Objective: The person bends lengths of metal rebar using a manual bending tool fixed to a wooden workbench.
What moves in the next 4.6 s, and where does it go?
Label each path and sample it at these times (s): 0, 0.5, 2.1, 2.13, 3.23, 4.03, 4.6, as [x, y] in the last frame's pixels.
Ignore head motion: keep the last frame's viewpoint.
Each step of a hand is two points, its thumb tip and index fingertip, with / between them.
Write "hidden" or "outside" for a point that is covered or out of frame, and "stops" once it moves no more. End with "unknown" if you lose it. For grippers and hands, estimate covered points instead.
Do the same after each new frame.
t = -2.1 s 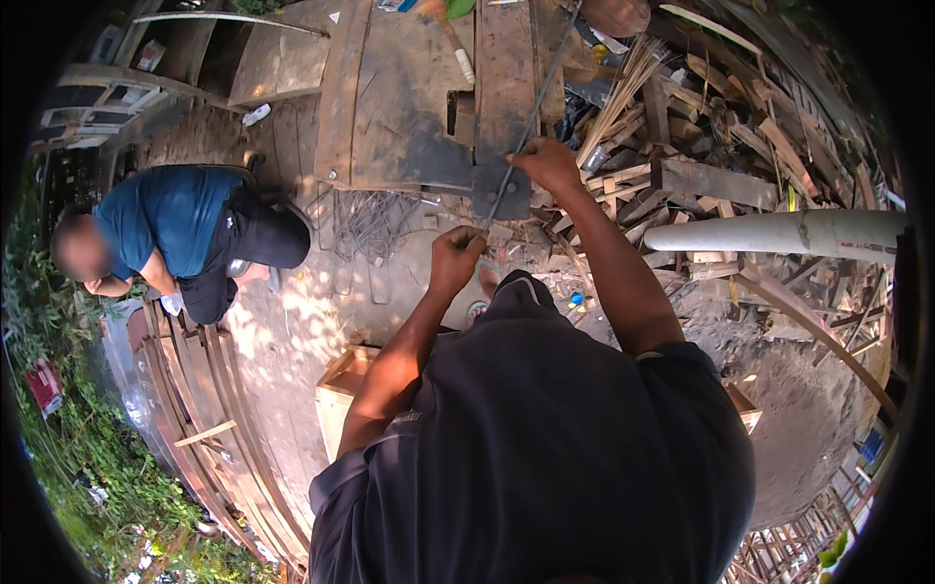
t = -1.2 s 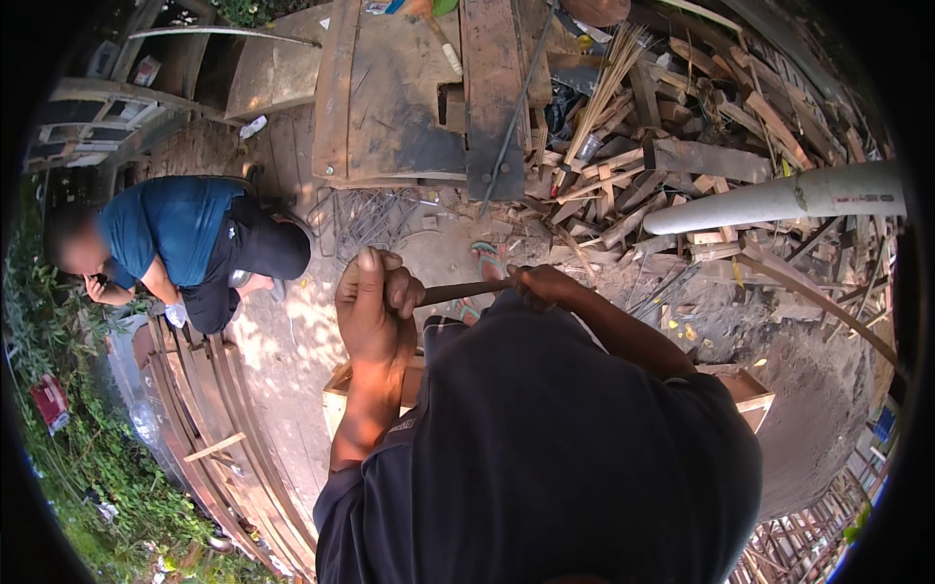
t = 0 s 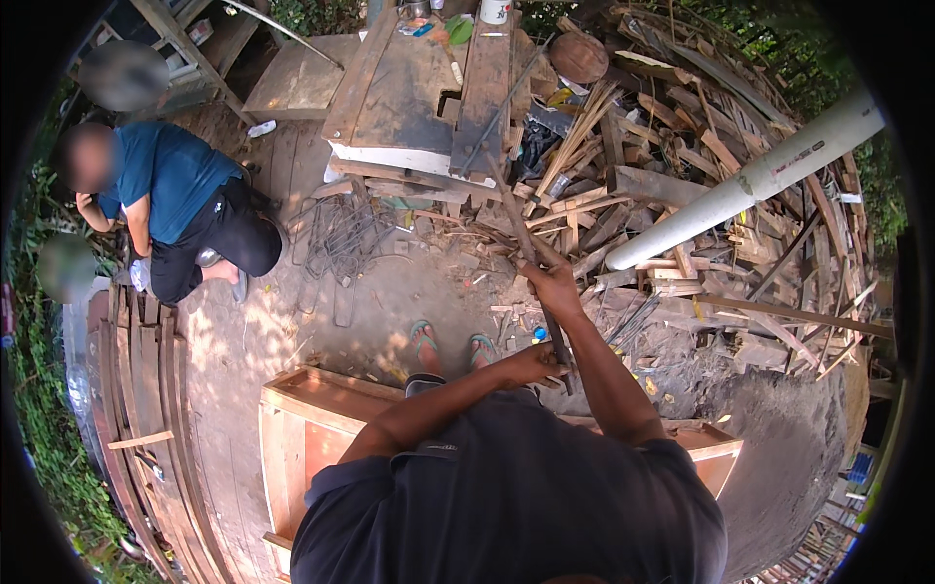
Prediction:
rusty metal bending lever: [533, 266] [529, 254] [431, 266] [431, 268] [363, 221] [362, 177] [363, 167]
left hand: [566, 368]/[572, 358] [586, 346]/[592, 330] [404, 363]/[407, 375] [402, 364]/[406, 377] [208, 248]/[224, 246] [255, 108]/[263, 116] [290, 72]/[301, 77]
right hand: [520, 262]/[527, 236] [517, 252]/[518, 228] [423, 246]/[425, 259] [420, 245]/[423, 258] [355, 198]/[351, 204] [346, 130]/[336, 147] [551, 181]/[529, 193]

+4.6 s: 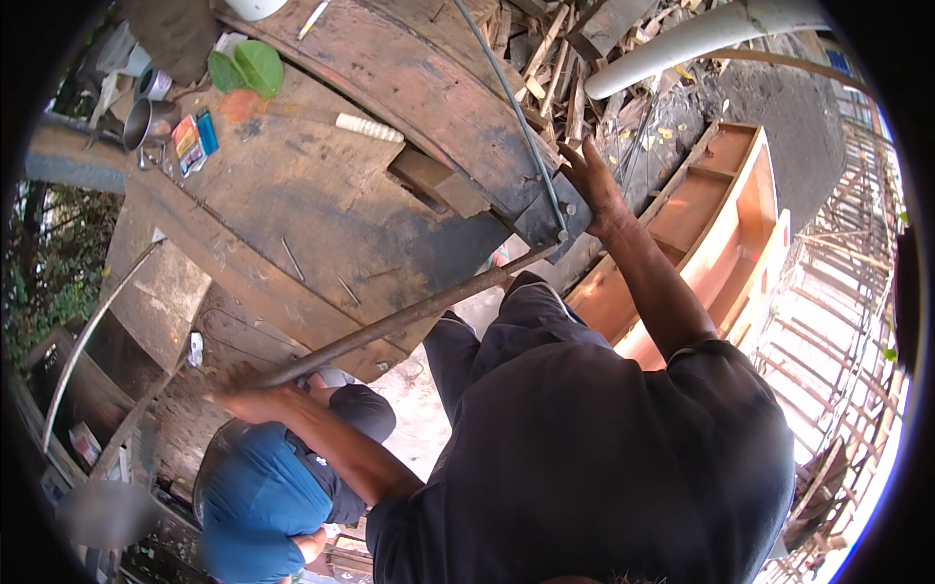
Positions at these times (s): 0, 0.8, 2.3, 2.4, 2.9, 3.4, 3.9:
rusty metal bending lever: [397, 320] [354, 227] [504, 353] [535, 333] [599, 292] [658, 278] [637, 274]
grey rebar rod: [505, 92] [505, 92] [674, 201] [673, 229] [672, 211] hidden hidden
left hand: [211, 394]/[216, 370] [148, 187]/[150, 187] outside unknown
right hand: [589, 140]/[551, 151] [585, 141]/[546, 148] [675, 284]/[670, 278] [671, 304]/[667, 297] [662, 257]/[659, 257] [674, 168]/[672, 165] [648, 119]/[644, 117]

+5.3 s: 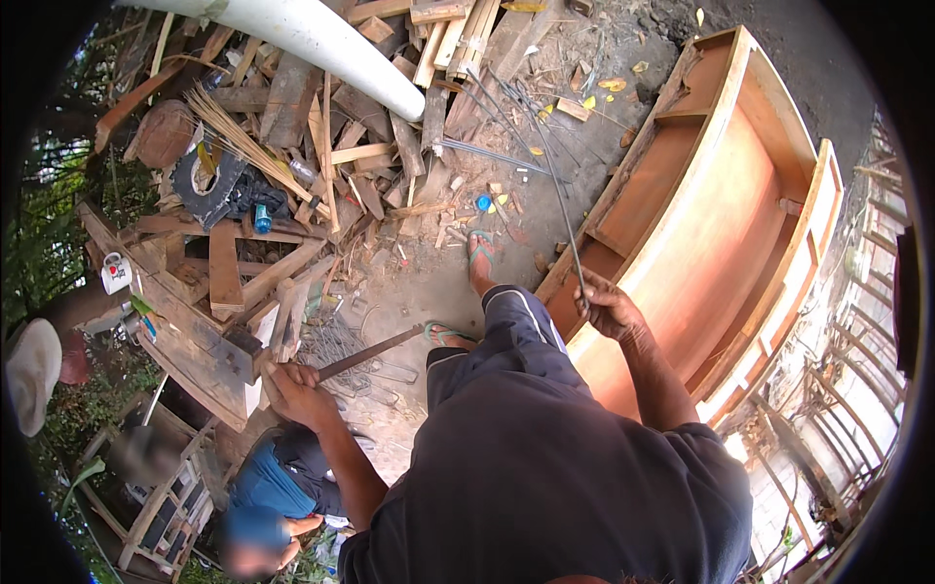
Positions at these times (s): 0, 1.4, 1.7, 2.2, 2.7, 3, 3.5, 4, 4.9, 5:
rusty metal bending lever: [358, 356] [353, 520] [338, 518] [327, 523] [329, 516] [320, 513] [318, 509] [312, 505] [301, 510] [296, 511]
grey rebar rod: [555, 182] [242, 349] [197, 349] [180, 334] [192, 308] [195, 305] [193, 308] [192, 311] [192, 324] [192, 324]
left hand: [269, 364]/[270, 347] [315, 540]/[311, 531] [306, 547]/[303, 537] [304, 558]/[300, 546] [309, 547]/[305, 536] [301, 542]/[299, 531] [297, 536]/[296, 524] [293, 531]/[290, 521] [278, 534]/[273, 524] [277, 538]/[269, 528]
right hand: [589, 288]/[575, 268] [413, 371]/[402, 362] [326, 366]/[310, 353] [238, 349]/[235, 333] [235, 319]/[240, 305] [236, 316]/[248, 301] [228, 317]/[238, 298] [230, 320]/[237, 299] [247, 327]/[268, 316] [294, 369]/[326, 361]

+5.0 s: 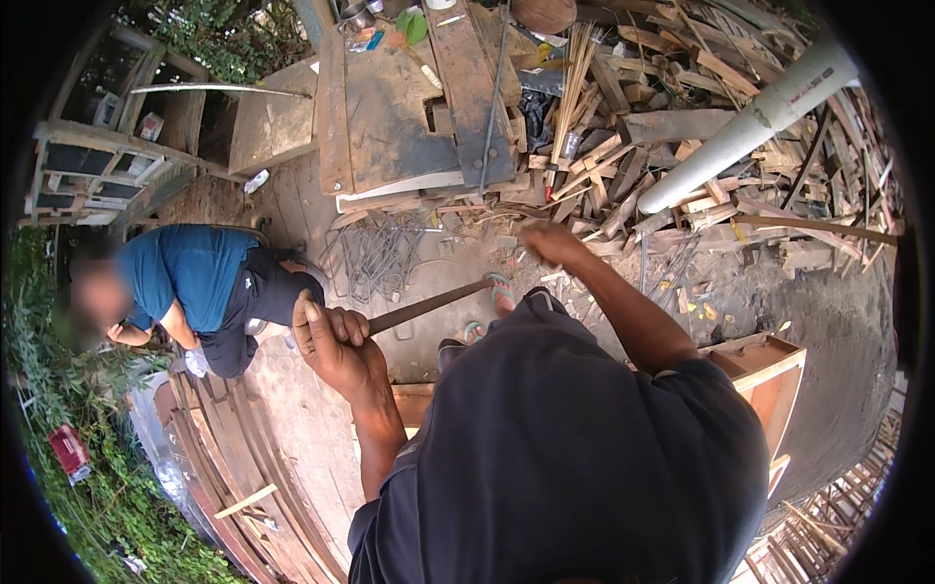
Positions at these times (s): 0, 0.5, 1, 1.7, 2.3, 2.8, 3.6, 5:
rusty metal bending lever: [413, 310] [578, 281] [573, 298] [575, 252] [564, 273] [547, 282] [489, 300] [383, 195]
left hand: [312, 306]/[315, 286] [516, 372]/[525, 342] [591, 293]/[591, 284] [571, 227]/[575, 224] [559, 244]/[562, 242] [545, 252]/[548, 250] [487, 392]/[499, 386] [263, 170]/[267, 165]
right hand: [519, 225]/[531, 251] [583, 242]/[573, 244] [586, 344]/[584, 332] [617, 306]/[613, 294] [593, 325]/[587, 317] [568, 334]/[565, 334] [484, 352]/[485, 363] [536, 135]/[548, 134]

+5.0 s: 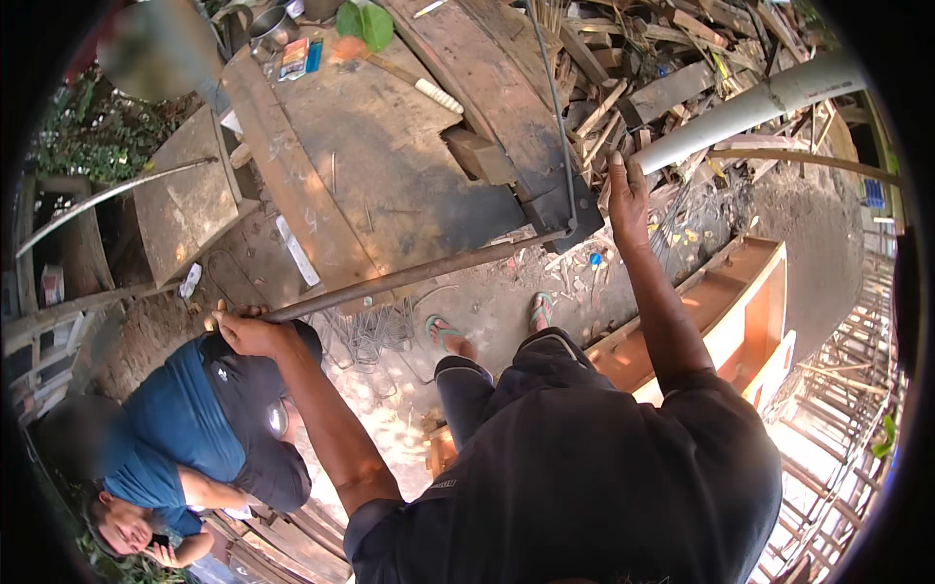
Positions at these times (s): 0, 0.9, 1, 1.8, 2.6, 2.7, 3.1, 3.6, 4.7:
rusty metal bending lever: [402, 277] [382, 199] [383, 195] [368, 178] [367, 476] [401, 469] [535, 374] [637, 327] [649, 311]
grey rebar rod: [555, 102] [555, 102] [555, 102] [555, 102] [570, 100] [615, 122] [756, 295] [715, 263] hidden
left hand: [224, 314]/[224, 302] [271, 48]/[263, 46] [274, 46]/[266, 43] [197, 81]/[196, 88] [234, 540]/[193, 518] [267, 514]/[225, 490] [517, 336]/[507, 314] [638, 299]/[628, 292] [648, 300]/[641, 295]
right hand: [610, 169]/[605, 157] [601, 177]/[578, 182] [601, 177]/[578, 182] [586, 165]/[577, 170] [579, 153]/[576, 157] [629, 162]/[625, 160] [770, 339]/[764, 332] [718, 304]/[717, 302] [667, 185]/[667, 184]

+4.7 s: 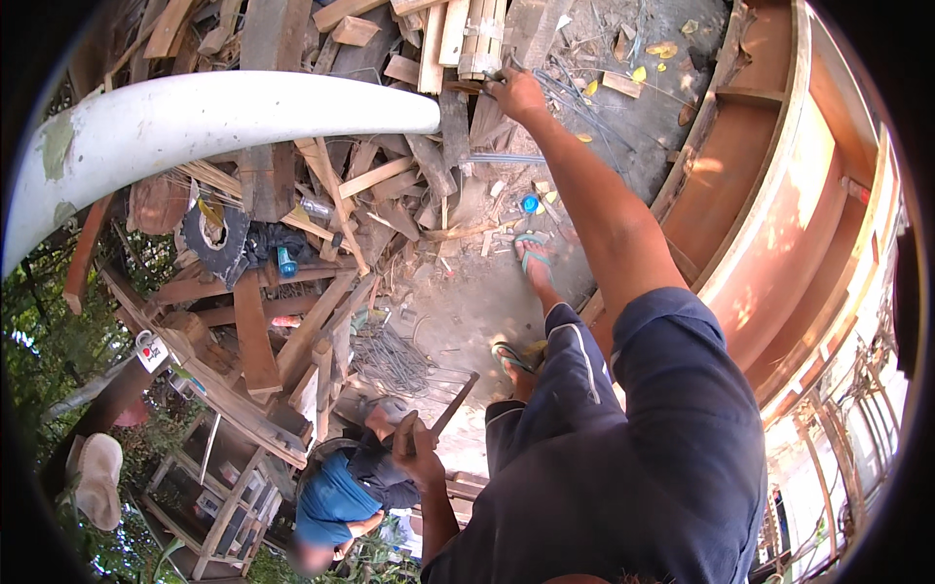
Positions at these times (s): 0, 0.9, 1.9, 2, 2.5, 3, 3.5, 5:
rusty metal bending lever: [447, 415] [462, 437] [404, 498] [402, 495] [360, 510] [389, 521] [377, 512] [344, 532]
grey rebar rod: hidden [580, 317] [366, 498] [355, 494] [300, 443] [227, 372] [227, 366] [231, 390]
left hand: [418, 424]/[417, 414] [449, 418]/[449, 405] [337, 479]/[357, 468] [332, 473]/[351, 464] [323, 511]/[328, 499] [359, 521]/[366, 510] [351, 516]/[357, 505] [322, 530]/[322, 521]
right hand: [490, 87]/[498, 75] [821, 287]/[800, 245] [521, 503]/[520, 488] [490, 501]/[490, 488] [321, 438]/[321, 429] [256, 381]/[256, 369] [267, 377]/[267, 358] [314, 413]/[337, 407]

